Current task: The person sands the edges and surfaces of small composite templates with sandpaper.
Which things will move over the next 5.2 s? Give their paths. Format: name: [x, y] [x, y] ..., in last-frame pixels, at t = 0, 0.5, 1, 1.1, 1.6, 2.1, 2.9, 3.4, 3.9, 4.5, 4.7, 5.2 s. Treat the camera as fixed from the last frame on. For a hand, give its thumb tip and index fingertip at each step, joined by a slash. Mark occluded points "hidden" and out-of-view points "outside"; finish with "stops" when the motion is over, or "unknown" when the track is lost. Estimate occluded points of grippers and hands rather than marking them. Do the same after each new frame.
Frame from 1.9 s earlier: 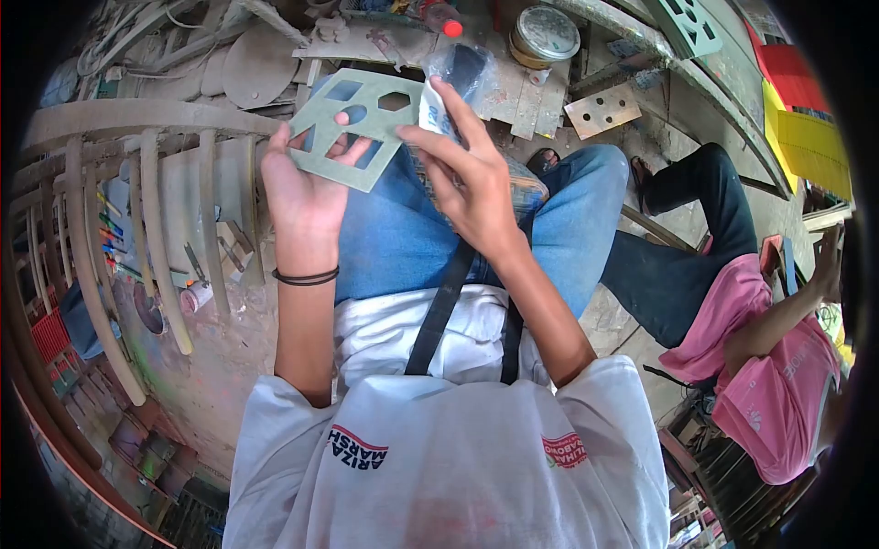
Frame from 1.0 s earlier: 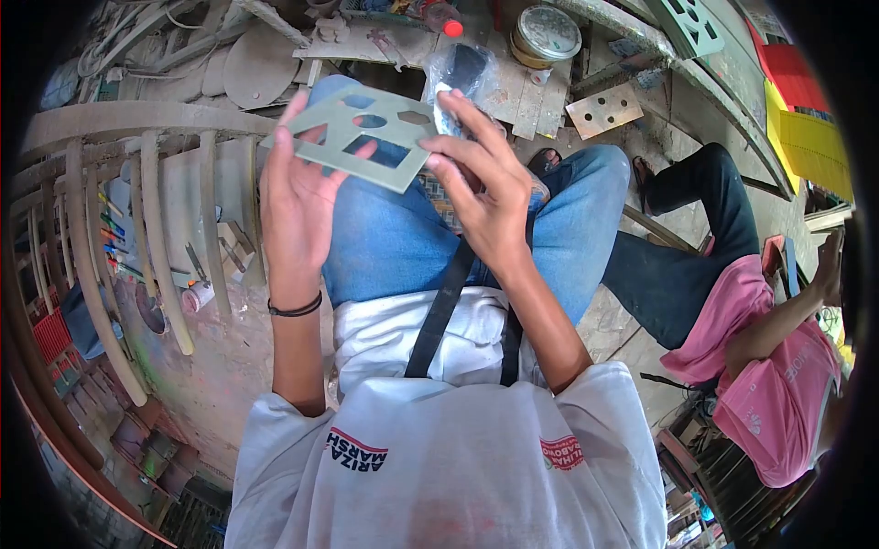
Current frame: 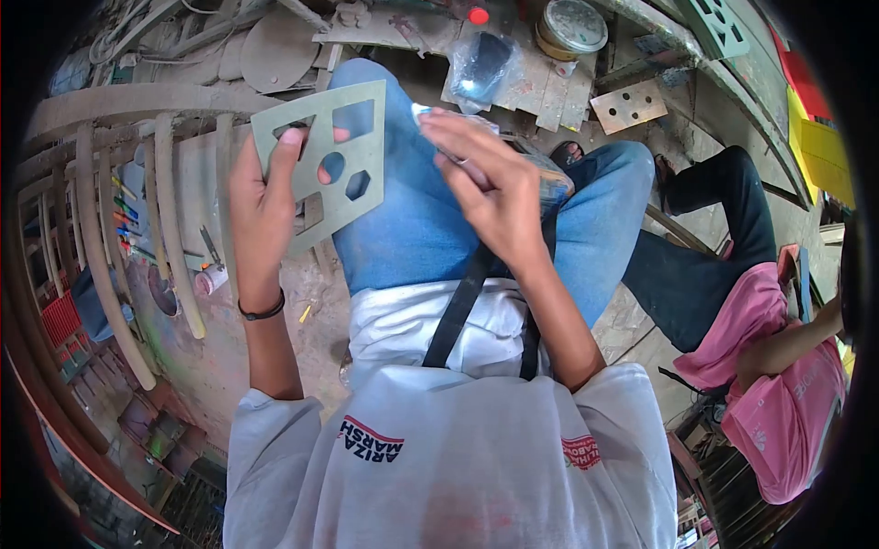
green template with cutouts: [324, 159] [342, 155] [352, 151] [347, 153] [353, 150] [360, 150] [366, 148] [373, 147] [389, 133] [310, 131] [325, 128] [336, 117]
folded piece of sandpaper: [437, 129] [396, 125] [409, 127] [391, 136] [416, 138] [427, 156] [413, 152] [413, 152] [429, 148] [370, 178] stops
left hand: [294, 125]/[315, 122] [326, 118]/[340, 116] [340, 108]/[350, 104] [334, 106]/[343, 99] [338, 109]/[349, 105] [350, 111]/[356, 105] [355, 109]/[362, 103] [369, 108]/[373, 100] [364, 152]/[369, 118] [273, 114]/[282, 97] [305, 93]/[310, 80] [319, 79]/[335, 71]
right hand: [445, 164]/[438, 124] [397, 177]/[372, 141] [415, 175]/[384, 143] [405, 188]/[364, 158] [437, 168]/[412, 140] [422, 175]/[406, 132] [421, 176]/[389, 132] [433, 174]/[396, 133] [446, 168]/[413, 132] [390, 198]/[348, 165] [391, 202]/[355, 170] [392, 197]/[360, 170]

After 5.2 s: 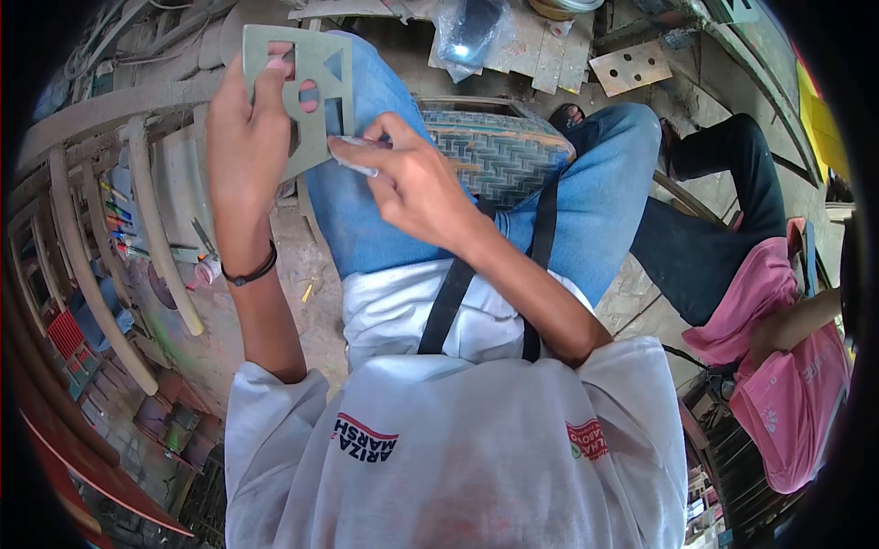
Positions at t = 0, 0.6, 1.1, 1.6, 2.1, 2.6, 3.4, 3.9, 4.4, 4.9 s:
green template with cutouts: [302, 95] [311, 90] [328, 79] [289, 93] [307, 83] [322, 74] [332, 63] [340, 52] [303, 119] [329, 106]
folded piece of sandpaper: [356, 154] [367, 146] [374, 144] [309, 184] [324, 158] [337, 147] [346, 135] [344, 119] [313, 164] [341, 140]
left hand: [277, 57]/[297, 46] [292, 52]/[305, 37] [288, 114]/[313, 81] [188, 31]/[297, 38] outside/[307, 18] outside/[320, 6] outside/[316, 2] [234, 76]/[317, 38] [215, 83]/[299, 87] [261, 45]/[328, 74]
right hand: [374, 174]/[337, 148] [383, 163]/[350, 142] [391, 161]/[354, 140] [341, 201]/[281, 179] [350, 180]/[290, 149] [370, 169]/[316, 132] [379, 148]/[318, 119] [364, 148]/[316, 115] [353, 184]/[286, 141] [373, 164]/[309, 122]

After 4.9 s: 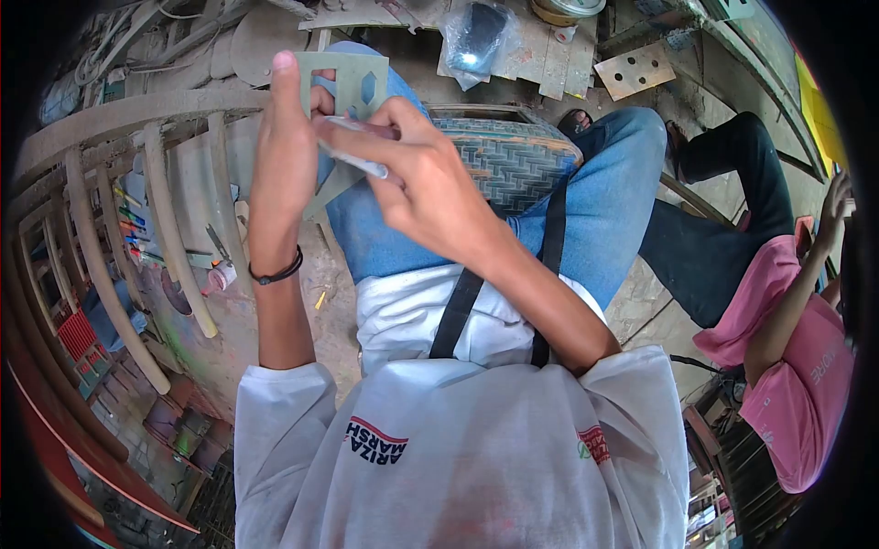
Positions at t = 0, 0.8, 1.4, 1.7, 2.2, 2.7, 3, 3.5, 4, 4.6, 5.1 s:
green template with cutouts: [341, 115] [339, 114] [362, 125] [359, 126] [352, 124] [347, 122] [349, 119] [349, 120] [339, 122] [338, 117] [340, 113]
folded piece of sandpaper: [353, 147] [355, 146] [365, 165] [378, 158] [397, 105] [381, 109] [382, 111] [383, 106] [375, 127] [377, 98] [355, 112]
left hand: [275, 57]/[339, 84] [257, 67]/[329, 121] [288, 86]/[352, 111] [286, 86]/[353, 116] [287, 61]/[345, 120] [295, 56]/[341, 118] [289, 49]/[351, 99] [289, 44]/[360, 46] [274, 53]/[350, 48] [274, 45]/[346, 39] [282, 41]/[349, 41]
right hand: [384, 170]/[323, 130] [384, 166]/[329, 130] [400, 188]/[345, 160] [409, 177]/[350, 148] [429, 138]/[381, 72] [409, 133]/[350, 86] [418, 131]/[348, 91] [408, 146]/[341, 110] [414, 136]/[352, 111] [399, 119]/[356, 89] [392, 129]/[334, 90]

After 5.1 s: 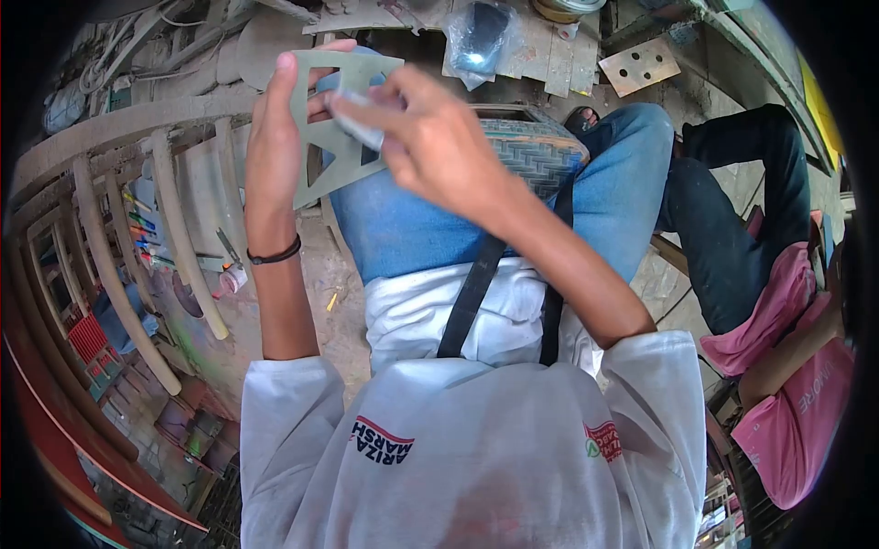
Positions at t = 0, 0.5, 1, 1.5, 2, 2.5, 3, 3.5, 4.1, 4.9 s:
green template with cutouts: [342, 118] [341, 119] [344, 114] [354, 131] [351, 140] [362, 111] [349, 117] [351, 119] [365, 123] [367, 106]
folded piece of sandpaper: [357, 117] [342, 156] [371, 140] [372, 110] [448, 93] [429, 122] [364, 140] [369, 144] [397, 116] [429, 86]
left hand: [281, 50]/[348, 47] [267, 61]/[340, 51] [276, 76]/[346, 57] [296, 61]/[362, 55] [290, 66]/[334, 50] [318, 50]/[358, 56] [291, 63]/[357, 46] [299, 64]/[361, 45] [317, 46]/[375, 40] [345, 29]/[397, 39]
right hand: [394, 132]/[335, 96] [354, 170]/[316, 145] [344, 159]/[331, 166] [390, 138]/[344, 76] [449, 113]/[417, 60] [445, 149]/[397, 90] [395, 162]/[345, 114] [395, 158]/[349, 116] [421, 131]/[369, 94] [454, 112]/[385, 74]

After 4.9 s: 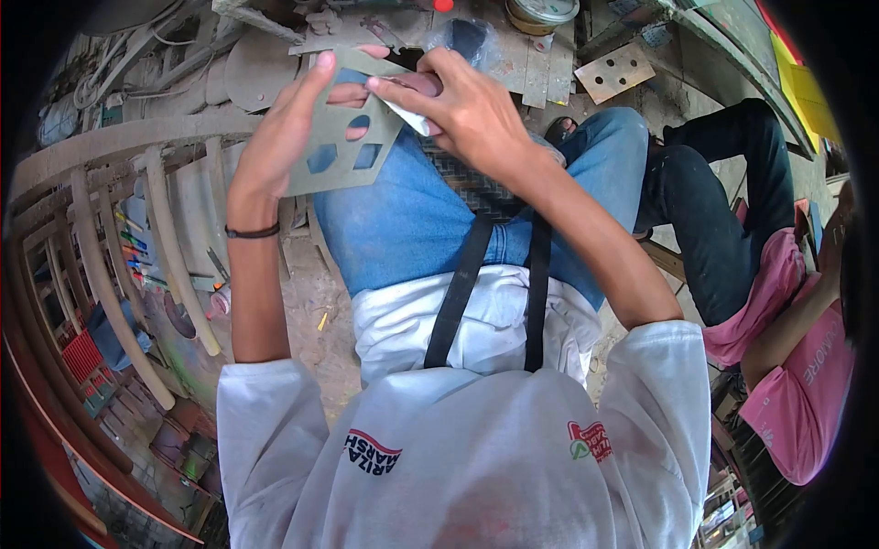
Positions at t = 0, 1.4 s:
green template with cutouts: [349, 121] [308, 122]
folded piece of sandpaper: [407, 100] [346, 181]
left hand: [328, 48]/[377, 56] [230, 137]/[293, 77]
right hand: [432, 125]/[365, 90] [321, 201]/[298, 196]

